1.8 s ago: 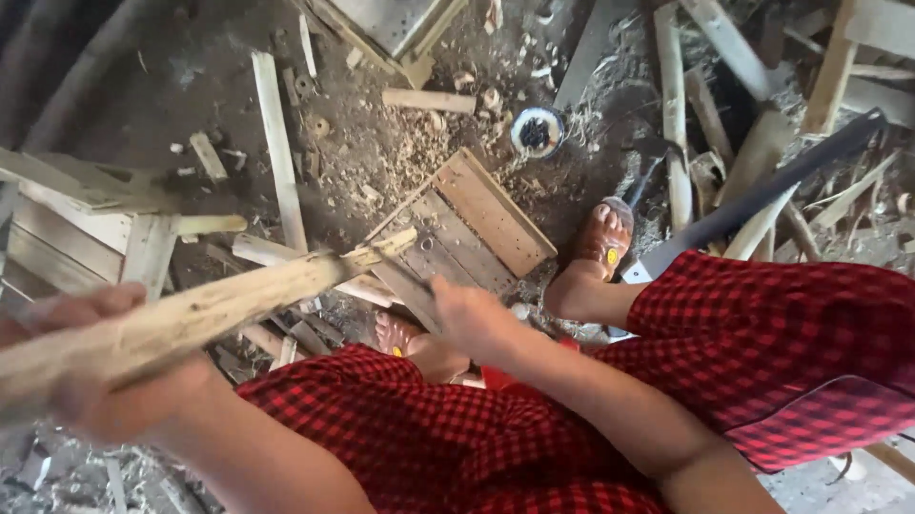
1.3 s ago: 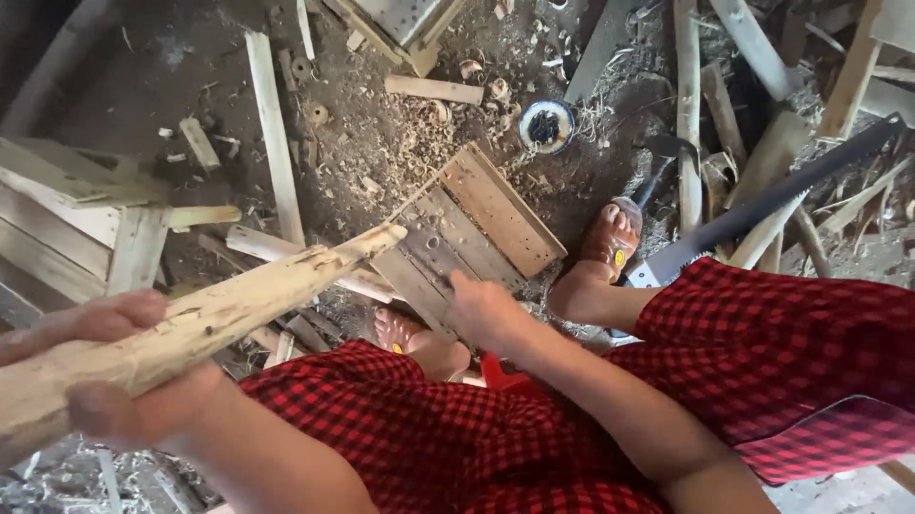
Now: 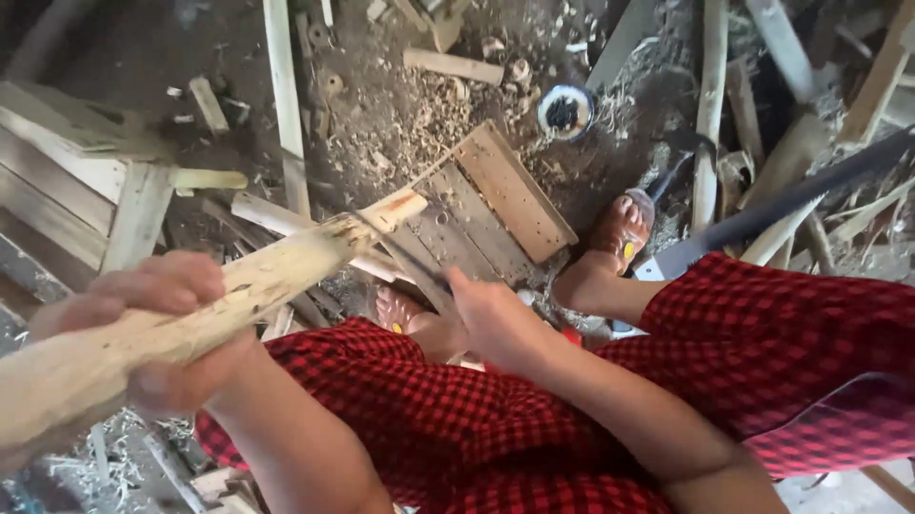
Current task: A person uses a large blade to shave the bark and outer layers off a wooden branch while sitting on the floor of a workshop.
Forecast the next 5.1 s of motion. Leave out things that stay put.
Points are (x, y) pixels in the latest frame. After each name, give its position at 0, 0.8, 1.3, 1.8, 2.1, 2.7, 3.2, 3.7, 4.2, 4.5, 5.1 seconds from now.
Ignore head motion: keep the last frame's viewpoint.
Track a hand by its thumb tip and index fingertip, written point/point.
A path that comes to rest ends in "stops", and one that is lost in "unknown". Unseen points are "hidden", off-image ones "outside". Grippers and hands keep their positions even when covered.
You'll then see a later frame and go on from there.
peeled wooden branch: (214, 307) (206, 302) (217, 310) (229, 324) (233, 329) (222, 313) (236, 314) (235, 338) (227, 326) (219, 301) (200, 263)
large curved blade: (405, 257) (405, 262) (419, 253) (453, 239) (409, 259) (380, 259) (392, 268) (451, 240) (409, 270) (440, 249) (425, 257)
left hand: (137, 368)/(101, 313) (141, 349)/(99, 302) (170, 359)/(140, 300) (191, 374)/(175, 321) (203, 380)/(190, 332) (91, 406)/(80, 321) (117, 403)/(111, 322) (160, 407)/(163, 333) (131, 392)/(134, 319) (102, 357)/(96, 286) (113, 266)/(99, 222)
right hand: (452, 311)/(447, 274) (447, 314)/(444, 282) (449, 295)/(446, 276) (477, 284)/(475, 272) (453, 297)/(457, 279) (435, 326)/(440, 308) (441, 316)/(453, 299) (472, 292)/(482, 280) (456, 311)/(453, 287) (454, 303)/(466, 281) (466, 302)/(465, 294)

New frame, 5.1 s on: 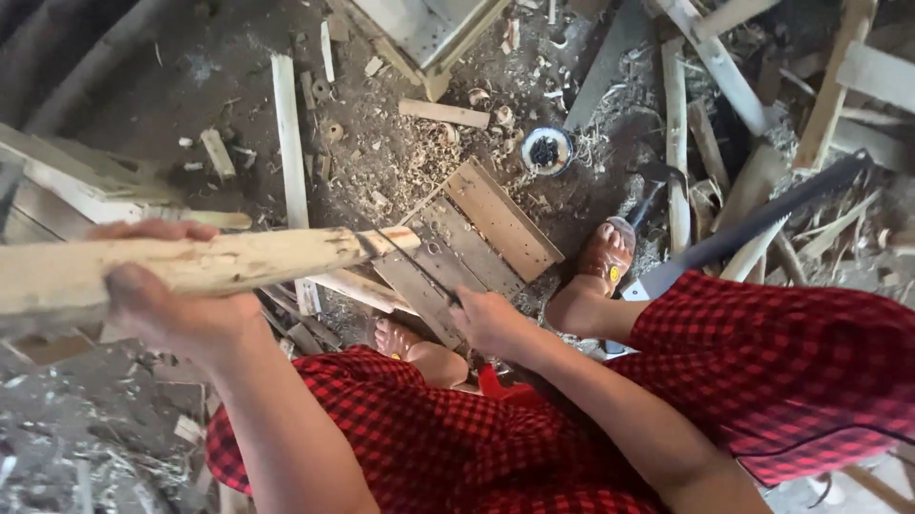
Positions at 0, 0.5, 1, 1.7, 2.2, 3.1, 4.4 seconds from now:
peeled wooden branch: (200, 266) (134, 266) (127, 238) (78, 247) (86, 239) (108, 254) (94, 250)
large curved blade: (415, 268) (420, 244) (393, 206) (411, 218) (389, 193) (396, 199) (421, 229)
left hand: (115, 266)/(101, 223) (129, 270)/(120, 219) (179, 216)/(152, 191) (147, 214)/(108, 197) (142, 211)/(80, 194) (153, 227)/(101, 201) (188, 230)/(141, 210)
right hand: (455, 312)/(453, 305) (459, 290)/(465, 283) (456, 282)/(445, 271) (458, 274)/(460, 268) (453, 269)/(447, 262) (454, 273)/(453, 270) (467, 277)/(469, 272)

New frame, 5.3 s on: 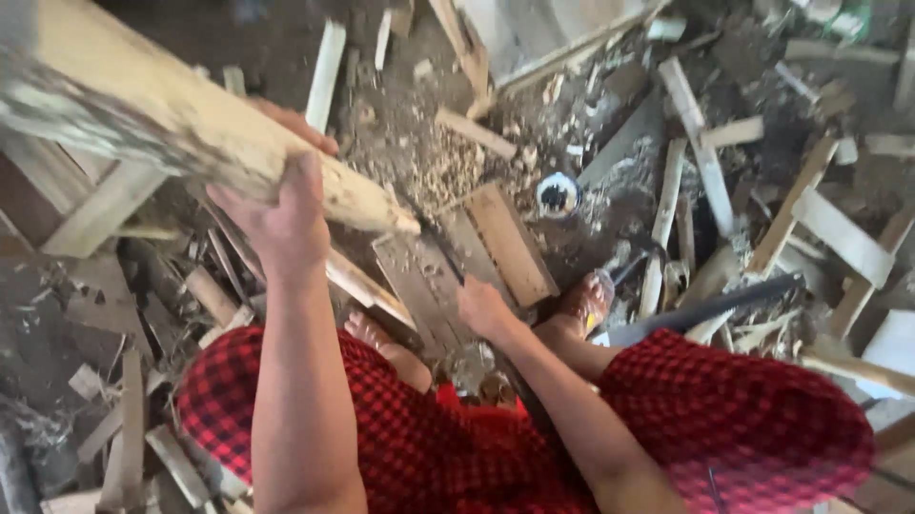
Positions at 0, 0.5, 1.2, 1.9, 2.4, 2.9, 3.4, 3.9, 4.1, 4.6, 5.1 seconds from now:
peeled wooden branch: (207, 136) (202, 158) (213, 168) (224, 159) (228, 152) (230, 137) (254, 144) (250, 133) (243, 152) (236, 136) (218, 141)
large curved blade: (440, 250) (432, 234) (427, 239) (427, 243) (427, 244) (421, 204) (428, 212) (429, 239) (422, 241) (418, 219) (420, 221)
left hand: (307, 144)/(280, 109) (290, 197)/(281, 139) (302, 214)/(286, 150) (304, 144)/(251, 124) (297, 138)/(255, 107) (300, 136)/(268, 109) (327, 149)/(312, 121) (339, 147)/(310, 122) (329, 156)/(282, 120) (324, 153)/(283, 119) (305, 152)/(221, 117)

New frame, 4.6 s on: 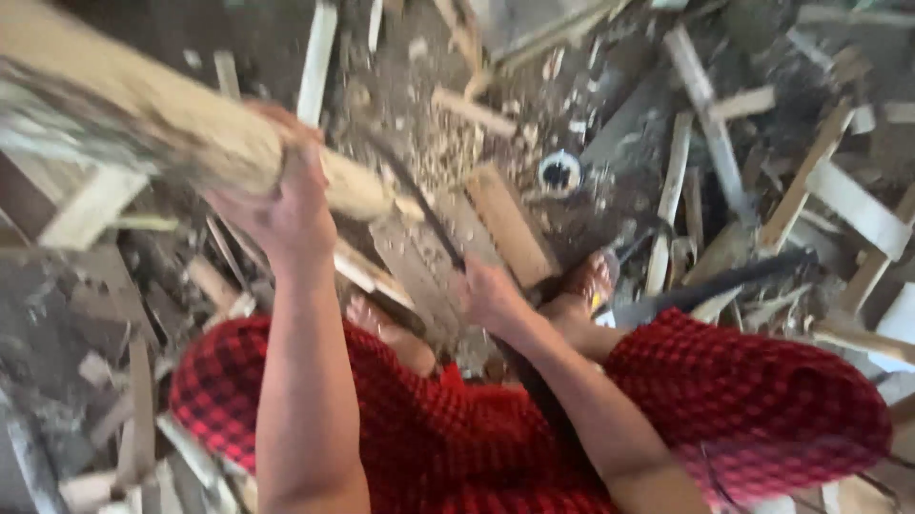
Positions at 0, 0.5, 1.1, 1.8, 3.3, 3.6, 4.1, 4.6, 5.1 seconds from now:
peeled wooden branch: (200, 128) (183, 134) (195, 172) (196, 173) (142, 165) (158, 166) (149, 137) (159, 152) (165, 110)
large curved blade: (420, 200) (424, 200) (432, 224) (420, 192) (435, 215) (419, 189) (428, 206) (439, 214) (484, 162)
left hand: (303, 141)/(251, 106) (284, 141)/(183, 107) (245, 152)/(213, 124) (270, 155)/(215, 121) (269, 149)/(212, 126) (261, 145)/(185, 119) (269, 133)/(173, 98) (271, 136)/(194, 106) (388, 178)/(364, 157)
right hand: (461, 281)/(463, 282) (464, 285)/(467, 281) (463, 285)/(465, 274) (463, 279)/(466, 273) (463, 271)/(469, 273) (454, 272)/(463, 277) (469, 271)/(474, 269) (466, 265)/(467, 269) (505, 266)/(515, 276)

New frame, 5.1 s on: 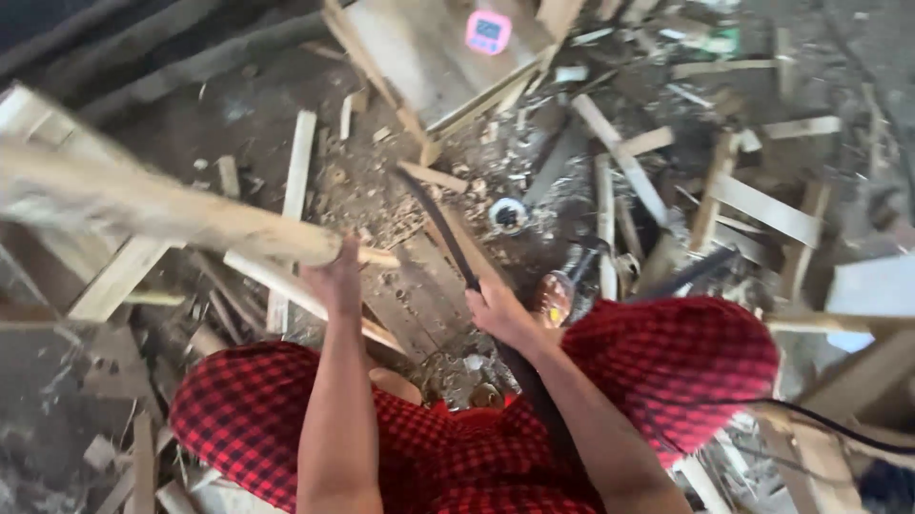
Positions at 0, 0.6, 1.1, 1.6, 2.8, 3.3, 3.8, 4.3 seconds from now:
peeled wooden branch: (186, 214) (219, 401) (444, 301) (434, 278) (248, 347) (272, 329) (245, 370) (266, 308)
large curved blade: (443, 231) (468, 340) (456, 351) (456, 351) (362, 363) (304, 415) (309, 390) (378, 311)
left hand: (356, 241)/(335, 229) (388, 357)/(349, 329) (375, 322)/(380, 279) (302, 322)/(295, 298) (169, 432)/(151, 385) (175, 405)/(165, 391) (75, 365)/(116, 381) (119, 369)/(41, 354)
right hand: (465, 298)/(478, 307) (507, 325)/(471, 294) (597, 276)/(578, 252) (537, 246)/(517, 233) (438, 366)/(422, 353) (422, 389)/(410, 389) (418, 395)/(409, 375) (425, 358)/(420, 329)

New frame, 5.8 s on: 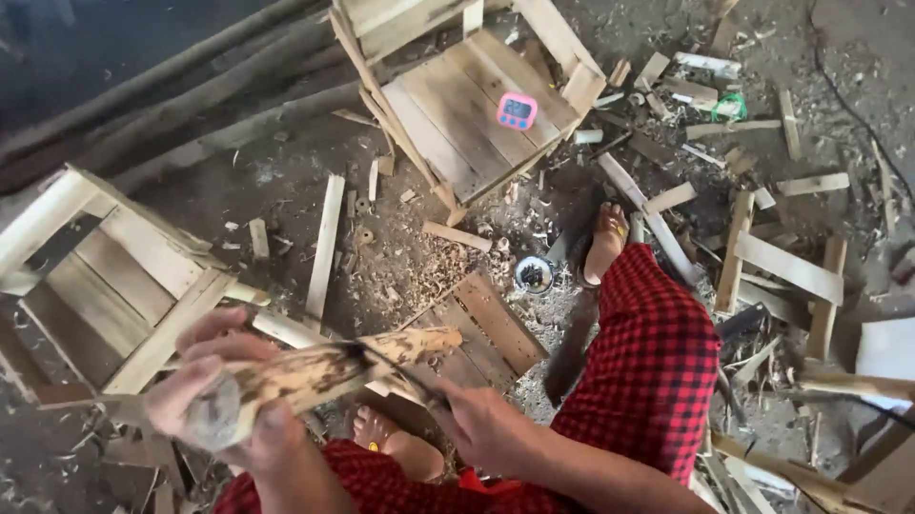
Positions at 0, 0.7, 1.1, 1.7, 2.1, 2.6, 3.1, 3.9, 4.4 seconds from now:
peeled wooden branch: (315, 371) (342, 381) (343, 370) (329, 371) (332, 371) (322, 390) (306, 394) (327, 375) (310, 399)
large curved blade: (400, 374) (443, 356) (463, 351) (435, 378) (465, 360) (464, 358) (444, 358) (356, 406) (438, 380)
left hand: (278, 401)/(213, 372) (259, 442)/(199, 399) (243, 457)/(218, 390) (231, 436)/(193, 370) (214, 440)/(189, 380) (141, 470)/(132, 410) (156, 448)/(184, 435) (286, 421)/(247, 381) (258, 431)/(211, 375)
right hand: (431, 401)/(412, 368) (456, 399)/(459, 392) (480, 391)/(478, 386) (478, 408)/(467, 385) (490, 390)/(486, 390) (495, 396)/(492, 391) (470, 372)/(460, 403) (453, 454)/(437, 446) (477, 415)/(467, 393)

